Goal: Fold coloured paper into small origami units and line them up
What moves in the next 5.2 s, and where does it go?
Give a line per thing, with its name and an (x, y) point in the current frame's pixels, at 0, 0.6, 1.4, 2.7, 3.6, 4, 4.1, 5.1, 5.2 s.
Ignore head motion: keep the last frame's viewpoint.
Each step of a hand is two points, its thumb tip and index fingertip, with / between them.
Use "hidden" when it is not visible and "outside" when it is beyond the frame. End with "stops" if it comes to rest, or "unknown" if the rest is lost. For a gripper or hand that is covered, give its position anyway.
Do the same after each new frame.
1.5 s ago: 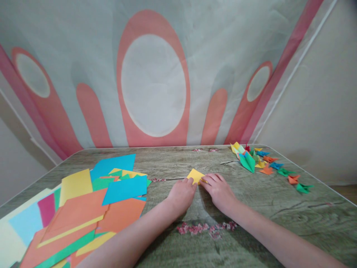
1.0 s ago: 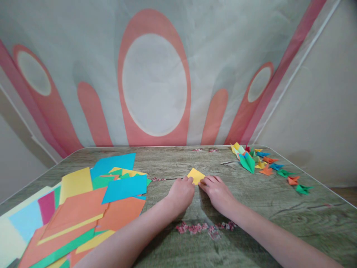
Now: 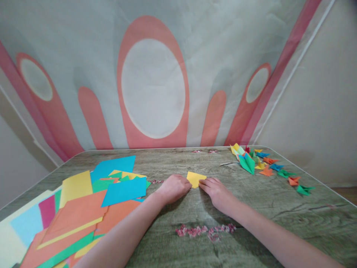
left hand: (189, 189)/(188, 190) (190, 187)/(191, 187) (192, 191)/(193, 192) (193, 182)/(192, 186) (193, 184)/(195, 183) (195, 197)/(198, 188) stops
right hand: (205, 189)/(198, 187) (206, 190)/(196, 185) (202, 187)/(198, 187) (217, 189)/(199, 186) (219, 193)/(199, 190) stops

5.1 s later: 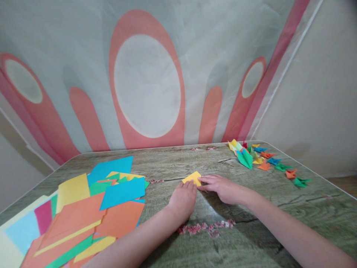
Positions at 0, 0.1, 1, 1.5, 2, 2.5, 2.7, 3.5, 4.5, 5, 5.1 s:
left hand: (195, 194)/(197, 187) (195, 194)/(198, 187) (186, 194)/(192, 186) (184, 192)/(188, 187) (188, 189)/(188, 188) (192, 192)/(193, 187) (191, 191)/(193, 187) (190, 180)/(187, 175) (190, 181)/(187, 176) (191, 183)/(192, 179) (192, 183)/(193, 179)
right hand: (216, 191)/(197, 188) (216, 191)/(197, 189) (213, 190)/(198, 189) (212, 189)/(198, 189) (204, 190)/(195, 188) (199, 187)/(195, 186) (199, 184)/(195, 184) (199, 183)/(195, 181) (199, 184)/(195, 178) (200, 183)/(198, 168) (200, 183)/(197, 169)

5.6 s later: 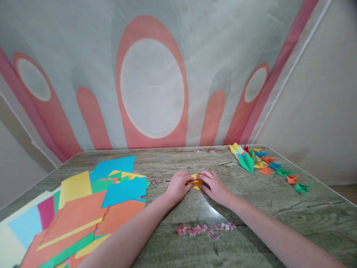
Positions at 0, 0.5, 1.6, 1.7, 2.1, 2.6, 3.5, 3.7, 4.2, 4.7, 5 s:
folded yellow paper: (196, 181) (196, 181) (196, 181) (196, 181) (194, 182) (194, 181) (194, 186) (194, 188) (197, 186) stops
left hand: (194, 184)/(196, 182) (197, 189)/(197, 184) (201, 196)/(194, 187) (200, 197)/(192, 187) (196, 195)/(188, 189) (192, 187)/(186, 178) (193, 195)/(187, 184) (193, 198)/(186, 186) (193, 192)/(192, 188) (189, 188)/(193, 187) (191, 189)/(193, 190)
right hand: (201, 185)/(196, 180) (201, 185)/(196, 181) (202, 188)/(202, 184) (202, 188)/(203, 185) (201, 187)/(203, 185) (203, 182)/(202, 180) (201, 189)/(199, 175) (200, 192)/(198, 176) (204, 188)/(200, 175) (205, 188)/(200, 188) (204, 187)/(200, 188)

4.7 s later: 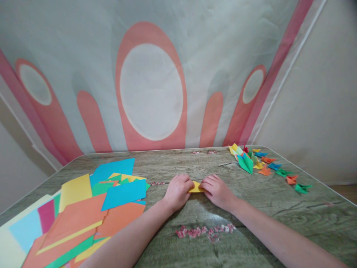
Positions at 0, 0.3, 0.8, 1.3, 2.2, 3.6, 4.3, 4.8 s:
left hand: (189, 190)/(193, 189) (191, 190)/(193, 191) (191, 185)/(191, 187) (190, 184)/(193, 182) (206, 209)/(196, 186) unknown
right hand: (204, 189)/(200, 189) (203, 189)/(200, 190) (202, 185)/(202, 189) (201, 183)/(199, 183) (201, 183)/(200, 184) (200, 191)/(195, 188) (209, 185)/(208, 189) (202, 190)/(197, 188)

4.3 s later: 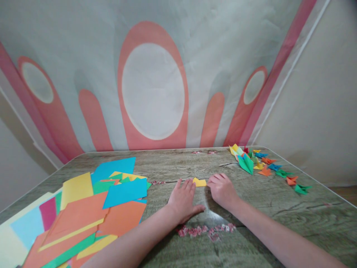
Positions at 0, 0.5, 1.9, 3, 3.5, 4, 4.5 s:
left hand: (206, 207)/(197, 185) (207, 208)/(199, 184) (192, 184)/(187, 179) (194, 183)/(194, 184) (201, 185)/(198, 187) (198, 186)/(201, 186) (200, 187)/(200, 186)
right hand: (209, 184)/(208, 189) (203, 189)/(198, 188) (205, 184)/(201, 176) (207, 182)/(207, 181) (208, 182)/(205, 176) (208, 182)/(204, 179) (204, 185)/(200, 184)

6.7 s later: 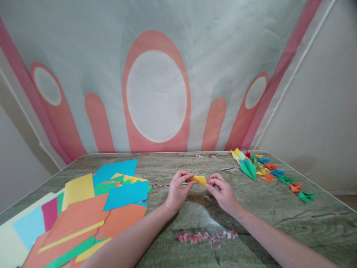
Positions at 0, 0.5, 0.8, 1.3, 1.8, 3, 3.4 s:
left hand: (194, 182)/(196, 176) (195, 183)/(196, 183) (195, 184)/(196, 184) (196, 184)/(195, 186) (198, 185)/(195, 182) stops
right hand: (208, 186)/(207, 187) (208, 184)/(207, 185) (209, 184)/(207, 183) (209, 183)/(207, 184) (207, 186)/(207, 176) (210, 179)/(205, 185) (210, 181)/(207, 183)

